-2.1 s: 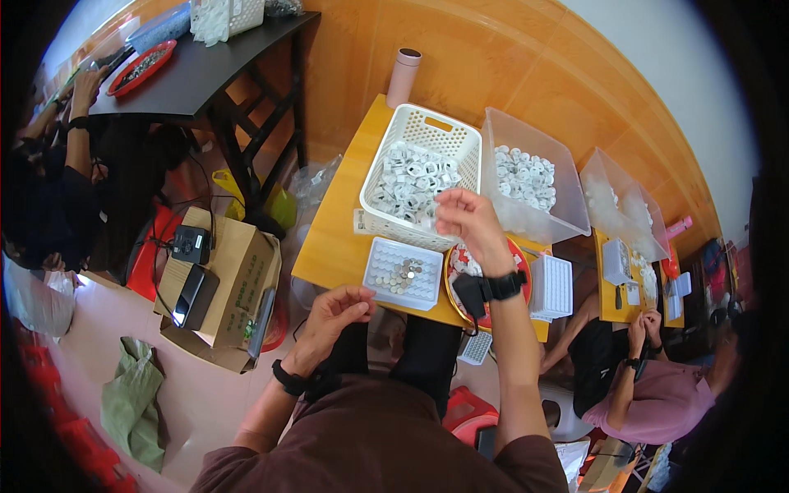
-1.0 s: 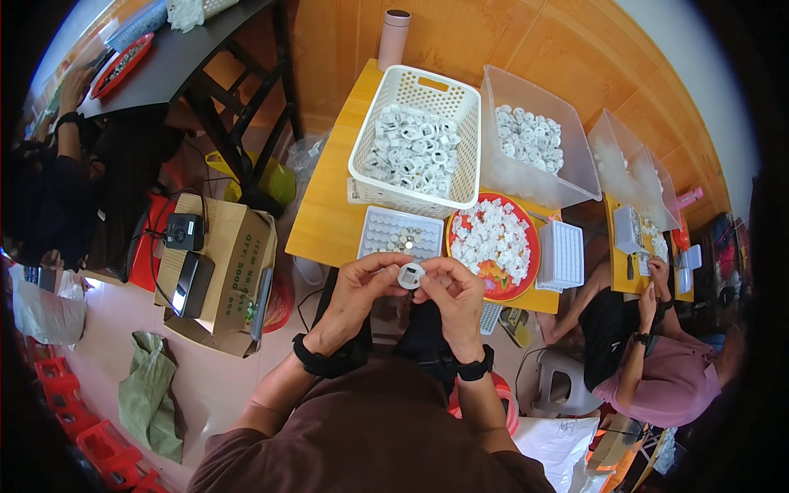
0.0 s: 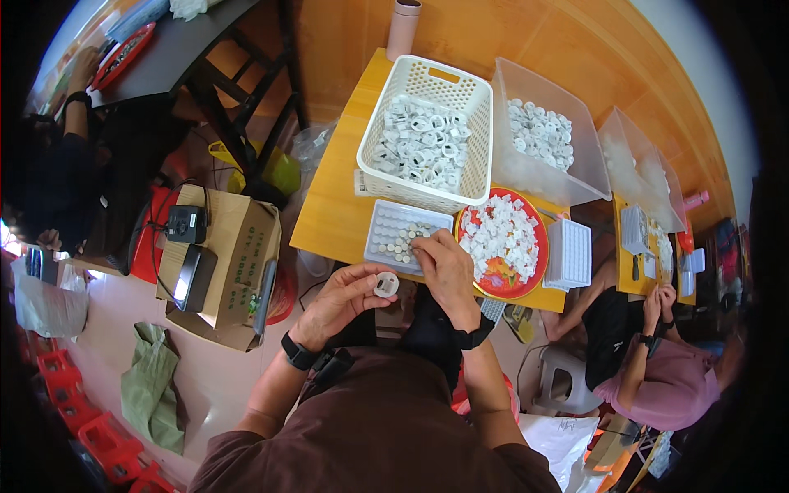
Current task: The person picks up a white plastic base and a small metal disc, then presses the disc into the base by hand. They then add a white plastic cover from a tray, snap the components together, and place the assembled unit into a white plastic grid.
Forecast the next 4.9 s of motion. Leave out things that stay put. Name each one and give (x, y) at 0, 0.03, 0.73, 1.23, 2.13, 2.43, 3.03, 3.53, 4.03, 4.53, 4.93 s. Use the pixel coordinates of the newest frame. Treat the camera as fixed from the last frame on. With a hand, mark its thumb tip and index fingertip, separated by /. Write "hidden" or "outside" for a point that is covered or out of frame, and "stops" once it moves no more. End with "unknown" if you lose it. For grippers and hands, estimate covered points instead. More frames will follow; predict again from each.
round white plastic base: (386, 285) (385, 285) (391, 281) (397, 284) (388, 279) (390, 279) (397, 282) (399, 282) (409, 287) (413, 292) (418, 297)
small metal disc: hidden hidden (405, 278) (399, 279) (388, 280) (389, 280) hidden hidden hidden hidden hidden
small metal disc: hidden hidden hidden hidden hidden (415, 245) (401, 282) hidden hidden hidden hidden
left hand: (373, 278)/(390, 271) (373, 277)/(389, 271) (379, 275)/(394, 268) (391, 280)/(402, 271) (375, 273)/(390, 266) (376, 273)/(391, 266) (388, 277)/(400, 269) (392, 278)/(402, 270) (403, 283)/(413, 275) (410, 291)/(418, 283) (414, 295)/(423, 289)
right hand: (421, 252)/(419, 244) (422, 252)/(419, 244) (415, 281)/(417, 276) (405, 291)/(405, 286) (422, 244)/(423, 241) (421, 252)/(421, 247) (408, 288)/(408, 281) (408, 285)/(409, 277) (415, 287)/(419, 281) (415, 295)/(423, 285) (423, 299)/(429, 291)

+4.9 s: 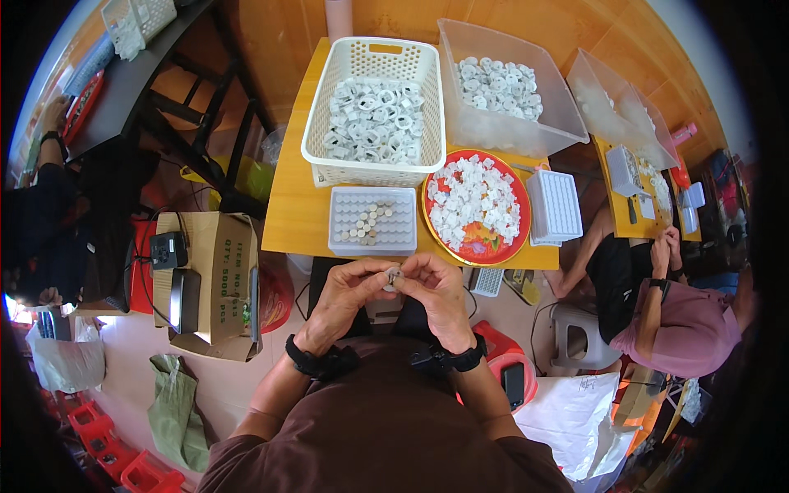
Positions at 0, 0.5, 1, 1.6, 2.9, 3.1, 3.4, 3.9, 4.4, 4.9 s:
round white plastic base: (392, 279) (395, 279) (397, 275) (414, 284) (404, 290) (404, 289) (401, 281) (401, 288) (402, 291) (409, 285)
small white plastic cover: hidden hidden hidden hidden (465, 234) (465, 239) (450, 253) (403, 285) (402, 291) (411, 284)
left hand: (386, 278)/(396, 269) (387, 279)/(397, 271) (388, 273)/(399, 265) (405, 280)/(415, 274) (398, 285)/(407, 279) (395, 285)/(407, 279) (392, 275)/(404, 271) (391, 276)/(406, 268) (394, 280)/(408, 272) (401, 278)/(414, 273)
right hand: (398, 280)/(403, 271) (400, 280)/(405, 270) (405, 274)/(409, 264) (464, 240)/(465, 232) (472, 234)/(466, 222) (470, 241)/(463, 227) (453, 258)/(451, 245) (412, 287)/(411, 278) (412, 287)/(410, 280) (415, 288)/(417, 274)

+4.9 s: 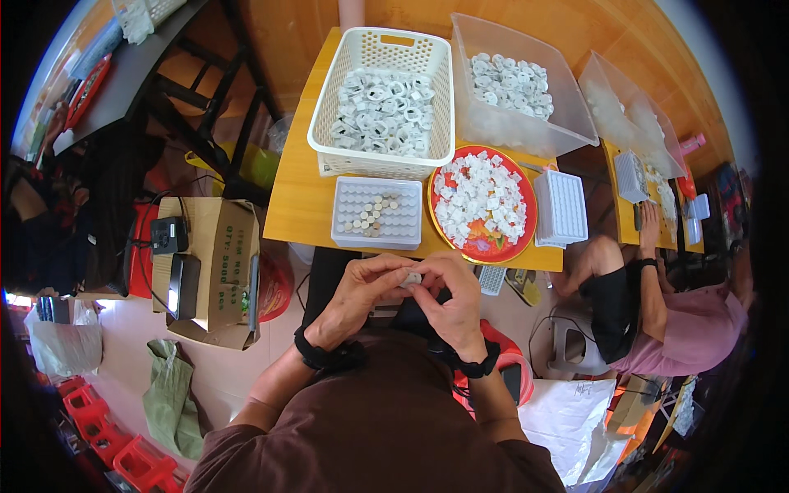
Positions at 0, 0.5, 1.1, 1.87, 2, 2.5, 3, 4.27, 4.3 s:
left hand: (403, 272)/(417, 267) (404, 273)/(413, 267) (405, 271)/(408, 264) (402, 285)/(415, 262) (405, 288)/(413, 268) (406, 282)/(415, 260) (395, 270)/(402, 259) (331, 232)/(342, 221) (323, 227)/(332, 216)
right hand: (417, 283)/(420, 269) (416, 278)/(421, 271) (410, 273)/(415, 270) (419, 276)/(419, 267) (419, 278)/(418, 270) (424, 280)/(426, 266) (408, 277)/(414, 270) (481, 139)/(485, 120) (467, 145)/(471, 126)

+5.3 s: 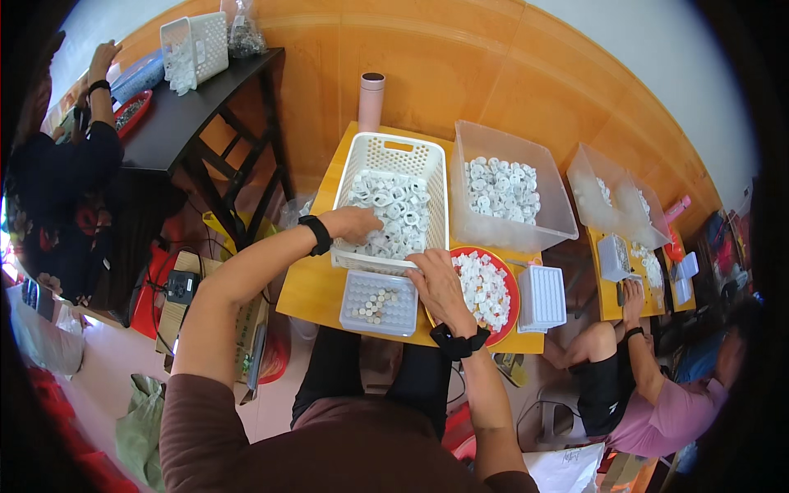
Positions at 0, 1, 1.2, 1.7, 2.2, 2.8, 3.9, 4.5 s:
round white plastic base: hidden (353, 223) (345, 257) (305, 327) (332, 323) (361, 328) (364, 334) (356, 332)
small metal disc: hidden hidden hidden hidden hidden (376, 325) (367, 334) (356, 333)
left hand: (362, 235)/(373, 227) (358, 199)/(366, 230) (343, 235)/(359, 267) (290, 315)/(316, 316) (316, 315)/(341, 313) (348, 319)/(365, 314) (351, 323)/(366, 323) (344, 323)/(359, 321)
right hand: (411, 273)/(412, 262) (412, 272)/(413, 261) (413, 271)/(414, 261) (420, 291)/(424, 280) (400, 300)/(402, 298) (386, 332)/(387, 329) (383, 335)/(382, 327) (402, 292)/(402, 288)

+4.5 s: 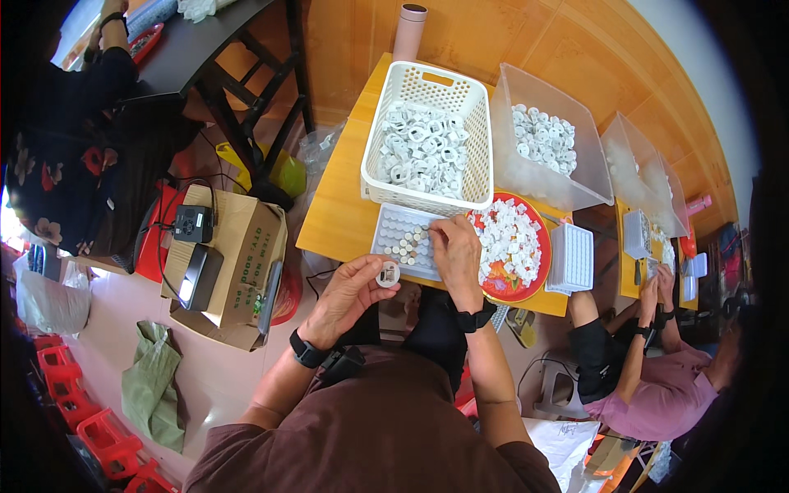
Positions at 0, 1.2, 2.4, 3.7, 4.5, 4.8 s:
round white plastic base: (387, 274) (397, 276) (414, 282) (419, 293) (410, 295) (410, 296)
left hand: (375, 262)/(390, 261) (387, 264)/(399, 262) (413, 272)/(418, 273) (413, 281)/(419, 287) (403, 283)/(410, 286) (404, 284)/(413, 286)
right hand: (436, 233)/(436, 228) (410, 279)/(411, 275) (421, 282)/(424, 279) (420, 291)/(431, 285) (481, 272)/(487, 262) (491, 265)/(492, 259)

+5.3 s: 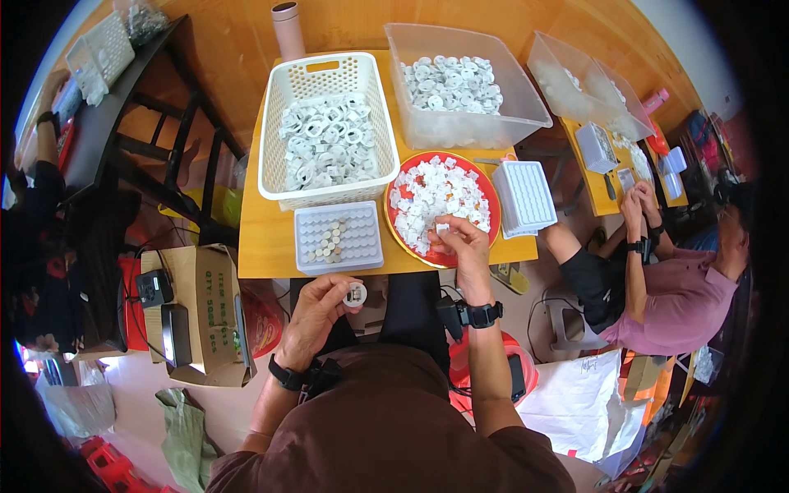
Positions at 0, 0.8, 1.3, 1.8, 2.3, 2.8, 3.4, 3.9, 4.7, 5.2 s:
round white plastic base: (355, 295) (354, 292) (355, 299) (360, 301) (366, 287) (365, 290) (369, 285) (373, 286) (371, 278) (362, 279)
small white plastic cover: (441, 228) (356, 292) (355, 301) hidden hidden hidden hidden hidden hidden hidden
left hand: (343, 283)/(354, 285) (342, 278)/(359, 279) (347, 280)/(363, 284) (354, 285)/(368, 280) (362, 284)/(370, 277) (363, 289)/(368, 278) (364, 288)/(367, 272) (363, 296)/(367, 271) (363, 286)/(366, 269) (352, 286)/(355, 276)
right hand: (439, 234)/(438, 220) (369, 291)/(362, 283) (365, 296)/(360, 289) (371, 296)/(357, 291) (375, 291)/(378, 283) (370, 288)/(375, 286) (372, 288)/(374, 277) (376, 289)/(376, 278) (379, 287)/(382, 277) (367, 288)/(372, 283)

